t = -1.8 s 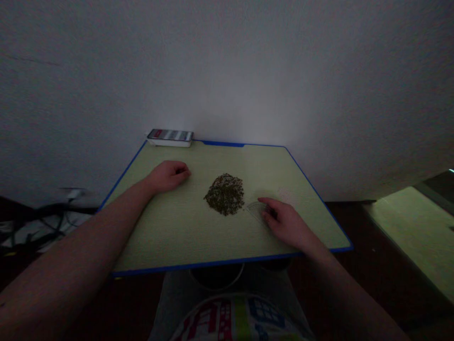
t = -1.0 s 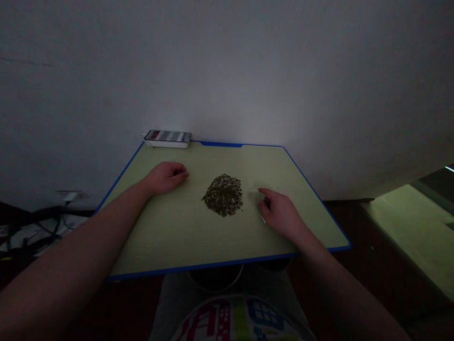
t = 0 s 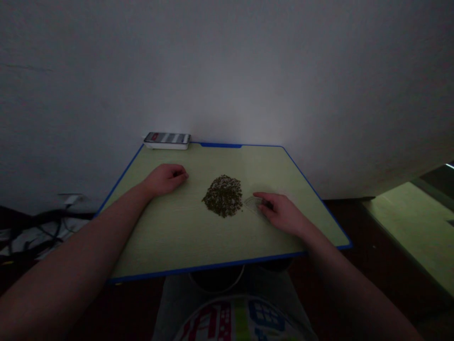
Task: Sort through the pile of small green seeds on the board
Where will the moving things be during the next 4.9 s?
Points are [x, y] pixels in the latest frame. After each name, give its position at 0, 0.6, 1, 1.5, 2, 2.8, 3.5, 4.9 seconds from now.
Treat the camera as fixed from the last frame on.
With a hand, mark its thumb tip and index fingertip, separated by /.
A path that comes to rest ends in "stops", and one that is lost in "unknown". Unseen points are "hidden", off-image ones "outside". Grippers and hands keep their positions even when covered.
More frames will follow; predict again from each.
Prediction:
clear plastic scraper: [255, 205] [252, 208] [255, 210] [253, 211] [253, 211] [255, 208] [253, 207] [279, 195]
right hand: [261, 205]/[252, 195] [260, 208]/[249, 199] [260, 210]/[250, 201] [260, 211]/[248, 203] [259, 212]/[251, 202] [262, 208]/[255, 198] [259, 208]/[253, 197] [283, 194]/[283, 188]

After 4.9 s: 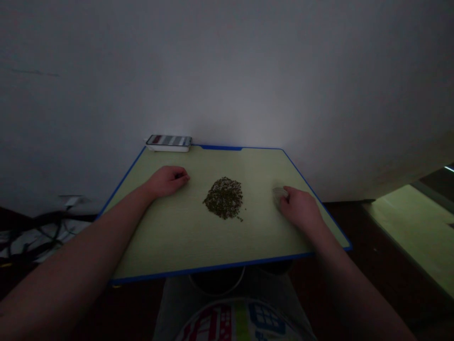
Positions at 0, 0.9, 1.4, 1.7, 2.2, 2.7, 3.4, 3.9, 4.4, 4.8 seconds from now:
clear plastic scraper: [279, 197] [249, 210] [249, 217] [247, 219] [235, 234] [231, 253] [245, 231] [249, 225] [242, 226] [254, 219]
right hand: [283, 196]/[282, 190] [256, 211]/[246, 202] [257, 217]/[245, 207] [255, 219]/[243, 209] [245, 235]/[231, 225] [244, 254]/[227, 242] [252, 235]/[245, 220] [254, 226]/[249, 214] [248, 229]/[244, 215] [259, 223]/[255, 210]

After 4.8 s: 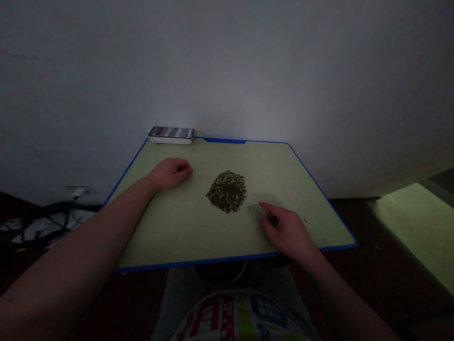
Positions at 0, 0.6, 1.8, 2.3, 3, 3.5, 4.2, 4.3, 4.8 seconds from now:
clear plastic scraper: [258, 213] [249, 214] [256, 207] [259, 207] [261, 206] [259, 202] [284, 191] [285, 189] [259, 200]
right hand: [263, 217]/[259, 205] [257, 218]/[250, 204] [261, 208]/[259, 196] [265, 210]/[262, 197] [266, 208]/[264, 196] [264, 204]/[262, 192] [288, 191]/[289, 182] [288, 191]/[289, 181] [265, 201]/[258, 191]

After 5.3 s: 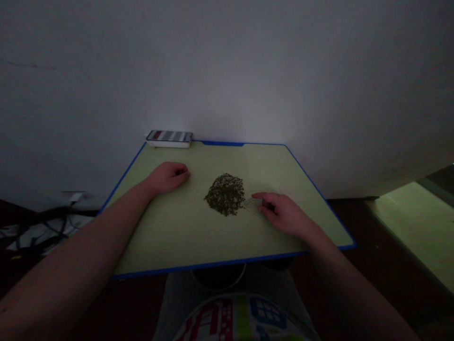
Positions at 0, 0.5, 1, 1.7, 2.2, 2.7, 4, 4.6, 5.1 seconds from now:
clear plastic scraper: [254, 205] [251, 206] [250, 208] [247, 211] [247, 213] [243, 213] [234, 256] [229, 254] [230, 242]
right hand: [261, 207]/[251, 197] [260, 207]/[248, 198] [258, 209]/[246, 199] [256, 215]/[242, 203] [255, 216]/[243, 205] [250, 216]/[237, 205] [247, 255]/[230, 244] [241, 255]/[223, 243] [243, 244]/[227, 232]

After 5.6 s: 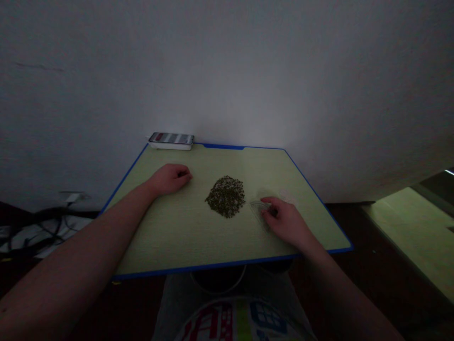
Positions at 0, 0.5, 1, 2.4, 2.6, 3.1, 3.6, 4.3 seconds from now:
clear plastic scraper: [260, 208] [255, 208] [257, 210] [254, 204] [254, 203] [260, 204] [258, 203] [265, 197]
right hand: [265, 211]/[261, 202] [260, 209]/[254, 198] [262, 210]/[256, 200] [259, 206]/[253, 196] [259, 205]/[253, 194] [264, 205]/[260, 195] [263, 204]/[260, 194] [270, 197]/[269, 188]

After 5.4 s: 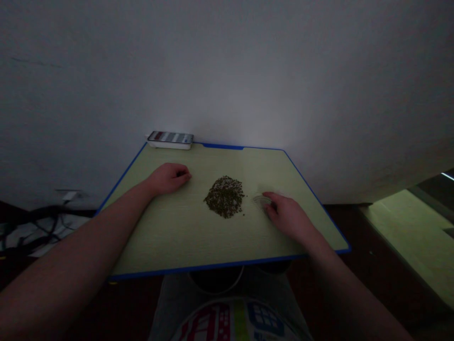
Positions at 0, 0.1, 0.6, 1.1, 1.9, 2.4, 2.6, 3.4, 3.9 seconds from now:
clear plastic scraper: [262, 203] [259, 199] [254, 198] [251, 195] [259, 211] [266, 190] [256, 188] [261, 215] [262, 220]
right hand: [267, 204]/[263, 194] [265, 201]/[261, 191] [260, 200]/[252, 192] [258, 197]/[250, 188] [266, 212]/[257, 202] [272, 194]/[268, 185] [262, 189]/[255, 183] [266, 216]/[256, 210] [269, 220]/[259, 214]

